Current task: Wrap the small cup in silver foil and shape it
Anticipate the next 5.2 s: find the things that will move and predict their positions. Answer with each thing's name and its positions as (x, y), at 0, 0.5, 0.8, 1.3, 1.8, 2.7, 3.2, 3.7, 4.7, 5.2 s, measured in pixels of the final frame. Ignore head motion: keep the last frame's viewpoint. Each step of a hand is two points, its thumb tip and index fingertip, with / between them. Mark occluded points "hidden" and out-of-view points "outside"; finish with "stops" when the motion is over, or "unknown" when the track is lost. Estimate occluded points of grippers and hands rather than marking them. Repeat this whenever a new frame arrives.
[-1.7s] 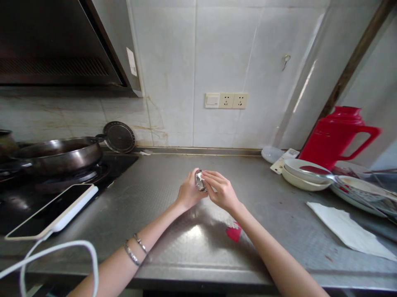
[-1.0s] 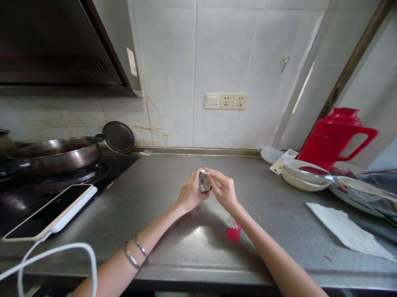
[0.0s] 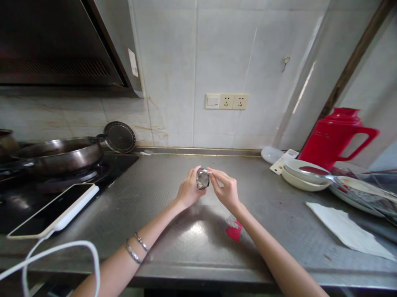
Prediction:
small folded white tissue: (207, 171) (201, 175) (199, 177) (200, 176) (201, 175) (204, 172) (202, 175) (204, 173) (202, 175) (204, 172)
left hand: (205, 189)/(201, 168) (207, 190)/(202, 169) (205, 187)/(199, 170) (207, 189)/(201, 171) (204, 184)/(197, 169) (210, 189)/(200, 170) (207, 183)/(203, 176) stops
right hand: (212, 176)/(204, 173) (207, 183)/(197, 177) (203, 186)/(195, 180) (205, 182)/(199, 179) (202, 186)/(195, 183) (210, 179)/(202, 175) (206, 184)/(198, 179) (209, 180)/(202, 175) (205, 185)/(197, 182) (210, 178)/(203, 176)

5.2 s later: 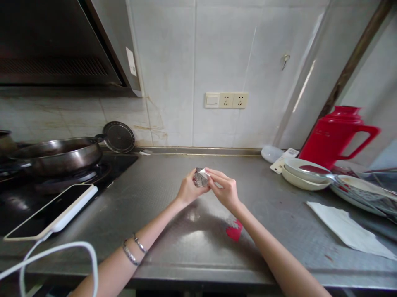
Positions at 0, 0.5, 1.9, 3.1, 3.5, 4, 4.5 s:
small folded white tissue: (203, 172) (212, 167) (209, 168) (206, 172) (211, 167) (198, 172) (199, 177)
left hand: (211, 186)/(204, 176) (213, 186)/(206, 176) (210, 191)/(199, 163) (211, 191)/(200, 169) (208, 189)/(199, 169) (205, 191)/(202, 170) (208, 192)/(202, 172)
right hand: (210, 178)/(203, 176) (217, 171)/(212, 167) (201, 182)/(203, 169) (212, 175)/(205, 175) (216, 170)/(210, 171) (204, 177)/(196, 175) (205, 184)/(198, 182)

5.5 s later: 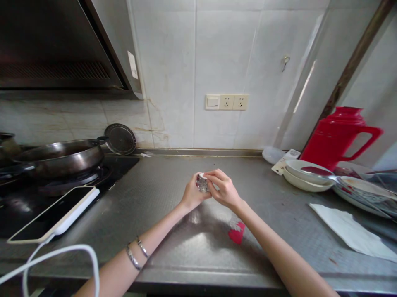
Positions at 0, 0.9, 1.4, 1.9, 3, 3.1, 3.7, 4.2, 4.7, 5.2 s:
small shiny cup: (203, 183) (204, 182) (203, 184) (202, 181) (199, 176) (198, 176) (199, 183) (199, 178) (200, 183) (202, 181)
small folded white tissue: (203, 176) (210, 170) (202, 176) (203, 180) (205, 180) (205, 181) (198, 180) (199, 184) (200, 180) (212, 168)
left hand: (215, 193)/(206, 176) (215, 192)/(205, 175) (216, 193)/(208, 179) (214, 190)/(207, 178) (212, 183)/(201, 175) (211, 184)/(201, 176) (209, 190)/(203, 177) (207, 187)/(202, 178) (212, 190)/(205, 178) (214, 189)/(206, 181)
right hand: (209, 181)/(201, 179) (216, 173)/(209, 174) (208, 182)/(200, 179) (209, 185)/(203, 185) (210, 183)/(204, 184) (210, 184)/(204, 186) (204, 186)/(195, 183) (205, 189)/(198, 188) (207, 185)/(197, 180) (218, 171)/(213, 176)

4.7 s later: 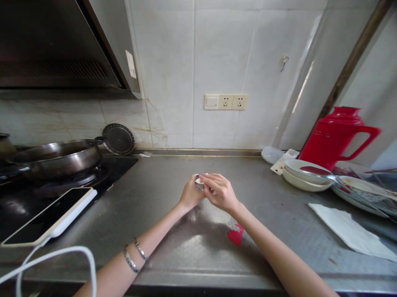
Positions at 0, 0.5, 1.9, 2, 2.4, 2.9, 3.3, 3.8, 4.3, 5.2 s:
small folded white tissue: (199, 181) (211, 169) (206, 170) (207, 169) (210, 167) (208, 171) (209, 172) (209, 174) (201, 183) (204, 177)
left hand: (211, 191)/(204, 178) (213, 189)/(205, 181) (208, 191)/(210, 177) (208, 199)/(211, 178) (210, 199)/(196, 164) (212, 198)/(203, 173) (216, 203)/(206, 175) (215, 200)/(205, 175) (213, 196)/(202, 174) (216, 200)/(207, 175)
right hand: (206, 186)/(196, 181) (217, 171)/(213, 176) (203, 195)/(201, 170) (203, 194)/(202, 170) (205, 182)/(204, 170) (203, 187)/(202, 173) (210, 173)/(207, 179) (212, 176)/(207, 176) (207, 190)/(198, 187) (211, 180)/(202, 179)

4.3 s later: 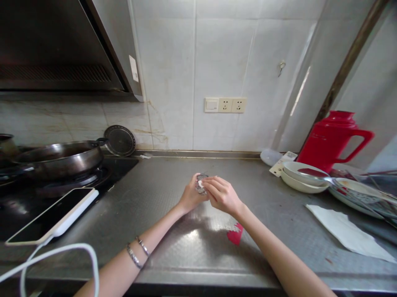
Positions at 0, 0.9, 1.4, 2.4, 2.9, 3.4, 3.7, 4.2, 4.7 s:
small folded white tissue: (201, 183) (204, 178) (200, 183) (205, 179) (212, 172) (204, 178) (201, 182) (198, 191) (210, 173)
right hand: (207, 191)/(198, 188) (211, 181)/(202, 179) (208, 189)/(198, 186) (213, 183)/(205, 181) (219, 175)/(213, 176) (211, 184)/(202, 181) (209, 190)/(198, 185) (205, 196)/(194, 194) (214, 175)/(210, 177)

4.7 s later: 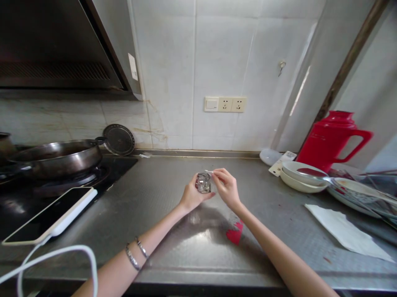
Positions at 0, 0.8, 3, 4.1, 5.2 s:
small folded white tissue: (209, 172) (212, 170) (206, 175) (202, 179) (205, 170)
left hand: (216, 194)/(206, 177) (215, 194)/(206, 178) (212, 193)/(204, 179) (211, 194)/(205, 180) (213, 196)/(194, 167)
right hand: (214, 174)/(209, 177) (218, 174)/(213, 174) (211, 180)/(204, 176) (209, 185)/(201, 181) (203, 184)/(205, 169)

